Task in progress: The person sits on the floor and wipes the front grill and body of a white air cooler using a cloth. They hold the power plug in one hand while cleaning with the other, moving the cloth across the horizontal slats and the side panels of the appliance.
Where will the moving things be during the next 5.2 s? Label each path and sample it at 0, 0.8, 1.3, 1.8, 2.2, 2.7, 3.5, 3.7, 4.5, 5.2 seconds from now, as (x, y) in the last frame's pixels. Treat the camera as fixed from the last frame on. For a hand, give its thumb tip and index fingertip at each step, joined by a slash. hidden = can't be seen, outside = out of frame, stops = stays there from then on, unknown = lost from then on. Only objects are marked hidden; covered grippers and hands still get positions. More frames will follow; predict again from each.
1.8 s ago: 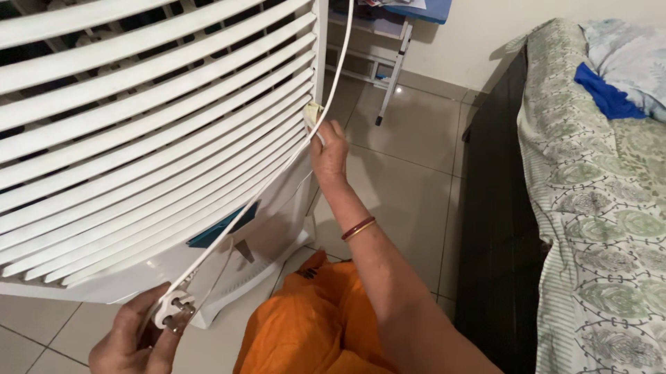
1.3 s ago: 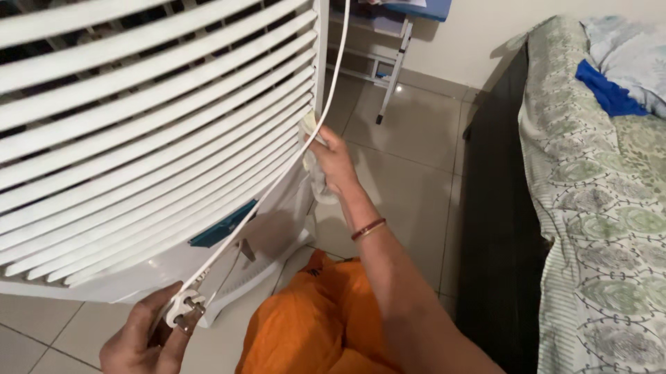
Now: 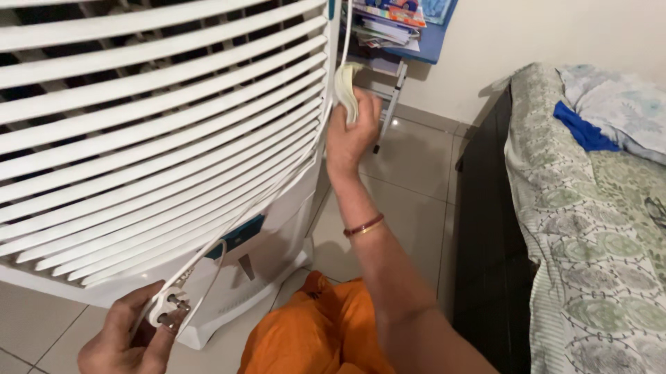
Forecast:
pale yellow-grey cleaning cloth: (346, 88) (257, 126) (82, 184) (21, 196) (167, 159) (313, 131) (125, 173) (42, 195) outside (308, 120)
white power plug with cord: (169, 306) (161, 299) (124, 300) (129, 302) (135, 303) (157, 304) (138, 297) (137, 306) (142, 302) (143, 309)
left hand: (167, 312)/(155, 286) (168, 314)/(152, 282) (139, 311)/(112, 289) (146, 308)/(118, 287) (153, 315)/(127, 294) (175, 310)/(149, 291) (155, 309)/(130, 288) (157, 305)/(128, 287) (158, 314)/(136, 291) (162, 316)/(142, 296)
right hand: (344, 110)/(351, 91) (250, 129)/(250, 107) (108, 210)/(74, 197) (57, 207)/(41, 194) (188, 165)/(165, 153) (318, 108)/(312, 88) (103, 201)/(107, 173) (37, 225)/(37, 190) (7, 221)/outside (313, 101)/(305, 80)

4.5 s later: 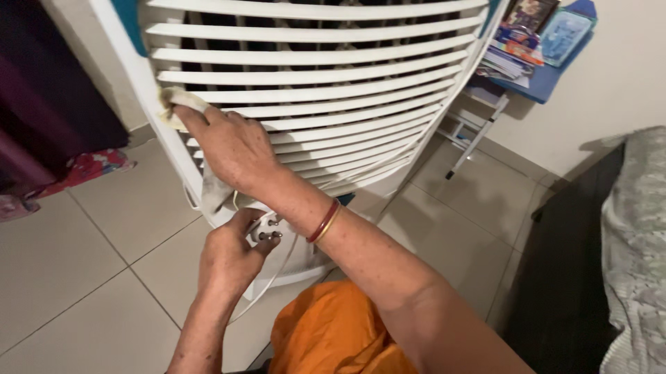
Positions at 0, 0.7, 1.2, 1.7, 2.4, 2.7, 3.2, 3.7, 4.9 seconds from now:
pale yellow-grey cleaning cloth: (183, 107) (426, 116) (420, 116) (350, 91) (245, 170) (352, 123) (377, 91) (220, 77) (459, 75)
white power plug with cord: (264, 228) (266, 233) (267, 222) (267, 219) (266, 219) (269, 209) (253, 145) (198, 108) (176, 89)
left hand: (275, 241)/(261, 218) (280, 243)/(266, 223) (277, 229)/(264, 206) (277, 227)/(262, 206) (277, 226)/(261, 205) (279, 219)/(266, 197) (272, 156)/(252, 130) (220, 125)/(191, 96) (209, 100)/(167, 74)
right hand: (205, 132)/(183, 105) (437, 99)/(436, 79) (440, 87)/(444, 67) (327, 98)/(329, 91) (231, 109)/(213, 83) (374, 110)/(354, 91) (390, 82)/(389, 54) (235, 100)/(221, 72) (458, 79)/(463, 59)

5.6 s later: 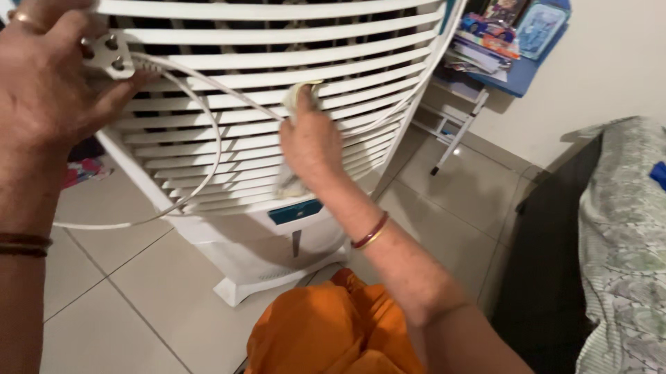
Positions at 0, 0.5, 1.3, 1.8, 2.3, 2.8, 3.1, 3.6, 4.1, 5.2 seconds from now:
pale yellow-grey cleaning cloth: (295, 114) (228, 157) (192, 153) (246, 126) (383, 98) (399, 88) (449, 49) (373, 116) (193, 86) (281, 131)
white power plug with cord: (109, 55) (109, 56) (117, 91) (114, 89) (115, 92) (116, 92) (119, 92) (115, 78) (94, 78) (115, 94)
left hand: (143, 78)/(95, 39) (151, 74)/(104, 45) (143, 121)/(117, 80) (143, 117)/(114, 81) (146, 115)/(106, 82) (143, 115)/(108, 84) (147, 117)/(108, 86) (151, 111)/(102, 72) (133, 109)/(80, 23) (139, 123)/(109, 80)
right hand: (287, 122)/(307, 89) (226, 124)/(229, 90) (176, 101)/(164, 88) (263, 85)/(241, 40) (400, 69)/(408, 33) (428, 57)/(439, 48) (435, 59)/(455, 53) (364, 77)/(370, 77) (193, 122)/(200, 90) (300, 95)/(293, 86)

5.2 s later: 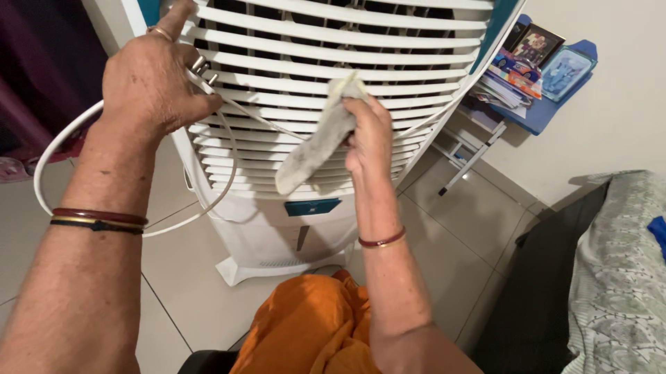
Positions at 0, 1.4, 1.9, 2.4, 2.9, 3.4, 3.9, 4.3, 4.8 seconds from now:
pale yellow-grey cleaning cloth: (325, 130) (330, 193) (295, 156) (334, 151) (350, 163) (336, 179) (275, 208) (291, 189) (293, 178)
white power plug with cord: (200, 77) (293, 191) (289, 173) (343, 174) (362, 187) (400, 218) (480, 199) (471, 214) (437, 221)
left hand: (214, 103)/(197, 64) (324, 207)/(326, 187) (299, 145)/(295, 144) (337, 148)/(348, 158) (349, 167)/(359, 169) (283, 151)/(294, 166) (269, 164)/(257, 168) (275, 163)/(279, 164) (264, 151)/(274, 149)
right hand: (347, 102)/(342, 94) (334, 180)/(325, 170) (318, 195)/(320, 188) (335, 193)/(349, 165) (351, 197)/(363, 169) (394, 238)/(392, 210) (461, 204)/(471, 187) (456, 221)/(466, 201) (422, 227)/(432, 209)

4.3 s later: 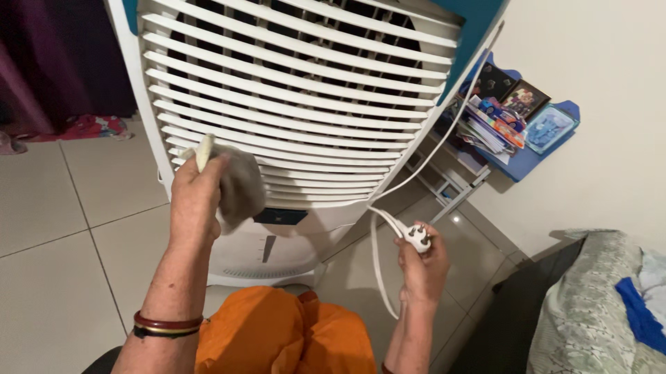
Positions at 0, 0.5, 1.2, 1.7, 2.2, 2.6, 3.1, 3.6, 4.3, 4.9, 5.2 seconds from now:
pale yellow-grey cleaning cloth: (234, 185) (235, 174) (263, 94) (246, 67) (178, 77) (198, 53) (197, 55) (206, 56) (201, 53) (199, 91) (352, 120)
white power plug with cord: (418, 238) (387, 242) (372, 244) (370, 244) (337, 180) (415, 79) (473, 24) (421, 72) (409, 45) (417, 55) (425, 60)
left hand: (220, 157)/(227, 160) (207, 143)/(221, 145) (286, 99)/(287, 80) (247, 82)/(232, 65) (207, 65)/(193, 28) (227, 80)/(226, 54) (229, 83)/(229, 66) (232, 85)/(233, 67) (229, 79)/(230, 61) (255, 99)/(258, 82) (389, 131)/(394, 113)
right hand: (403, 243)/(416, 225) (372, 245)/(384, 229) (359, 246)/(371, 233) (355, 248)/(368, 234) (320, 188)/(334, 171) (384, 80)/(422, 65) (441, 39)/(473, 8) (409, 71)/(419, 70) (420, 45)/(427, 15) (418, 60)/(430, 17) (424, 62)/(431, 21)

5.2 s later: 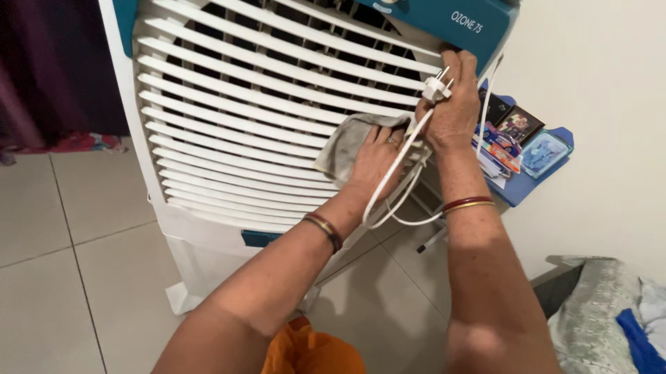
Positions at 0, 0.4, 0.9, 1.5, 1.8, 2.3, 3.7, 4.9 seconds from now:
pale yellow-grey cleaning cloth: (359, 143) (287, 118) (136, 51) (278, 71) (209, 34) (216, 37) (405, 74) (358, 38)
white power plug with cord: (436, 89) (441, 85) (432, 87) (434, 88) (434, 86) (435, 86) (446, 108) (449, 107)
left hand: (396, 155)/(402, 138) (290, 137)/(296, 119) (141, 73)/(125, 43) (311, 79)/(315, 69) (233, 50)/(234, 38) outside (403, 61)/(402, 70) (396, 59)/(406, 50)
right hand: (434, 90)/(444, 53) (434, 85)/(447, 52) (424, 95)/(437, 59) (424, 96)/(439, 59) (424, 96)/(439, 61) (423, 95)/(441, 58) (432, 113)/(438, 56) (439, 114)/(445, 56)

